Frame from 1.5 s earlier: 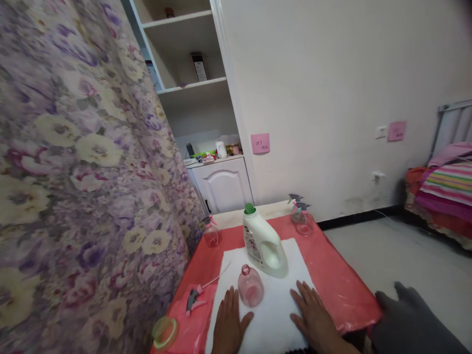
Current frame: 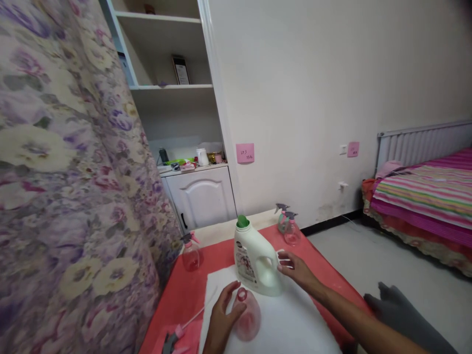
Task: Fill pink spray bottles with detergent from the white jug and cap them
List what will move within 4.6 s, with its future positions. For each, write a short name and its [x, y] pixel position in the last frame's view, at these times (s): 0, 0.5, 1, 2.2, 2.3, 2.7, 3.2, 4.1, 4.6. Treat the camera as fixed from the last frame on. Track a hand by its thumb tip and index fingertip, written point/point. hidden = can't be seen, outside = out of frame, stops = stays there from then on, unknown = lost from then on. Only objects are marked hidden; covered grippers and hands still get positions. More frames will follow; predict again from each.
white detergent jug: [256, 258] [256, 260] [255, 258] [297, 281] stops
clear pink bottle without cap: [246, 317] [247, 315] [246, 314] [241, 326] stops
left hand: [243, 302]/[238, 283] [245, 296]/[244, 287] [245, 297]/[246, 290] [242, 300]/[242, 293] [242, 300]/[242, 291] [243, 304]/[243, 293] stops
right hand: [278, 266]/[277, 256] [264, 258]/[267, 263] [259, 246]/[269, 260] [290, 289]/[298, 280] [291, 290]/[299, 280] [291, 291]/[296, 280] [289, 290]/[292, 278] [286, 287]/[296, 278] [285, 285]/[295, 277]

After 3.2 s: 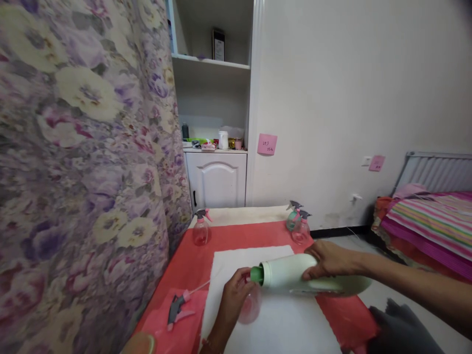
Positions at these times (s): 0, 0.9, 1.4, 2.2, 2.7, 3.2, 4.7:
white detergent jug: [310, 275] [312, 273] [314, 274] [316, 273] stops
right hand: [308, 279]/[310, 270] [305, 276]/[315, 270] [304, 274]/[313, 269] [303, 273]/[311, 268] [302, 271]/[309, 266] [300, 271]/[313, 267] [298, 271]/[315, 263]

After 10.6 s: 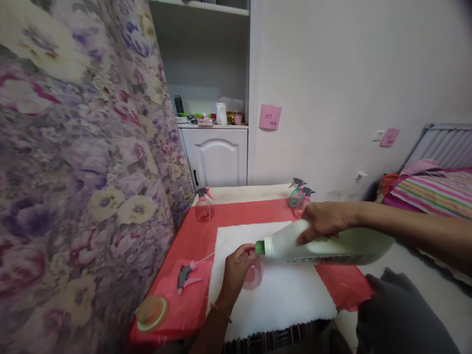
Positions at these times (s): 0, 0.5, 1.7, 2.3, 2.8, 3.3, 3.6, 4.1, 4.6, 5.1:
white detergent jug: [322, 243] [322, 244] [322, 244] [322, 244] [322, 244] [322, 243] [322, 244] [321, 252] [303, 225] [285, 224]
left hand: [257, 255]/[257, 249] [256, 256]/[257, 249] [257, 255]/[257, 249] [256, 255]/[257, 249] [256, 255]/[256, 249] [257, 255]/[257, 249] [256, 255]/[256, 249] [256, 254]/[256, 248] [245, 246]/[251, 241] [254, 262]/[253, 247]
right hand: [300, 245]/[322, 238] [300, 245]/[321, 238] [301, 245]/[323, 238] [299, 245]/[322, 238] [300, 246]/[321, 238] [300, 244]/[321, 238] [301, 245]/[321, 240] [306, 242]/[319, 241] [311, 204]/[326, 224] [304, 201]/[306, 226]

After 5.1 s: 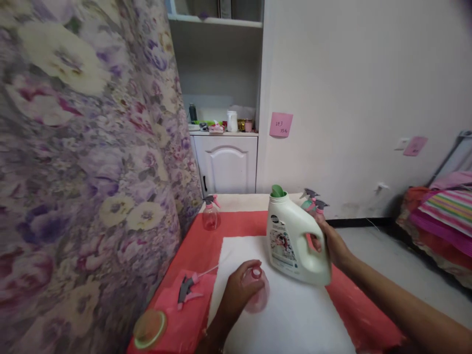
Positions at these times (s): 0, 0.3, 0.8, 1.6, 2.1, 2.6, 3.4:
white detergent jug: [296, 240] [276, 232] stops
left hand: [260, 281]/[260, 263] [261, 293]/[256, 261] [262, 309]/[251, 260] [251, 332]/[232, 280] [256, 338]/[227, 299] [256, 352]/[228, 299] [260, 292]/[240, 273]
right hand: [318, 217]/[320, 245] [303, 220]/[295, 240] [304, 237]/[300, 238] [316, 320]/[310, 313] [319, 322]/[311, 316] [319, 323]/[311, 317] [318, 321]/[311, 312]

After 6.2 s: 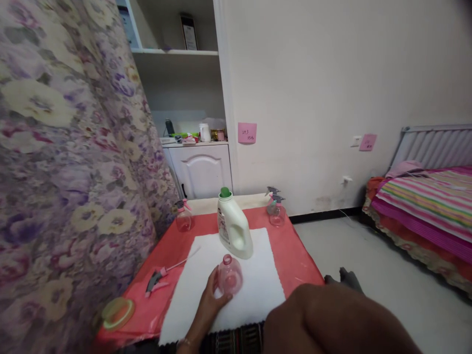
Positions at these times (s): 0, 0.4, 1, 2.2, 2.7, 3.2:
pink and grey spray head with tube: [156, 279] [156, 279] [156, 279] [156, 279] [155, 280] [165, 271]

